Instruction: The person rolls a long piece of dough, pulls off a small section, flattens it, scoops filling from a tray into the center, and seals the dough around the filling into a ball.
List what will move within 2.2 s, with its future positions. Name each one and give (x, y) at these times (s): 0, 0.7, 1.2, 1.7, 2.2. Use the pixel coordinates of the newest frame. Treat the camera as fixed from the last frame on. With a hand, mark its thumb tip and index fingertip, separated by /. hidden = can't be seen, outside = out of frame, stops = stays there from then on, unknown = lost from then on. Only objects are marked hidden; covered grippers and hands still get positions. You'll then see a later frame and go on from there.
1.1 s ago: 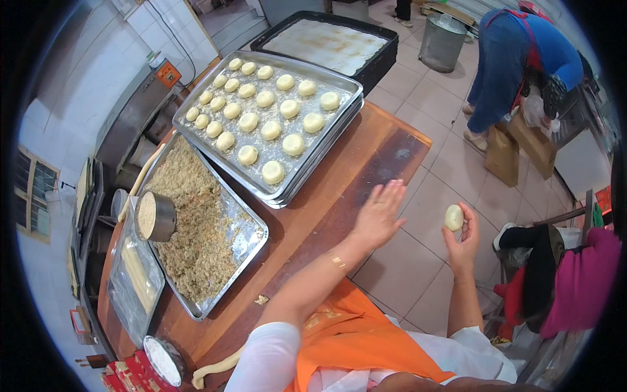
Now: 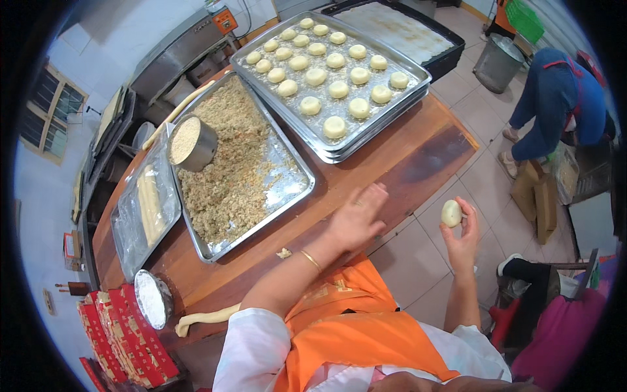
round filled dough ball: (451, 214) (388, 169) (381, 175) stops
long dough rope: (218, 316) (218, 316) (211, 321) (207, 324) (207, 319)
left hand: (383, 227)/(384, 194) (244, 277)/(233, 258) (275, 294)/(266, 287) (268, 282)/(267, 281) (280, 264)/(275, 249)
right hand: (441, 225)/(456, 201) (387, 175)/(387, 156) (281, 289)/(273, 277) (273, 282)/(281, 276) (298, 251)/(295, 244)

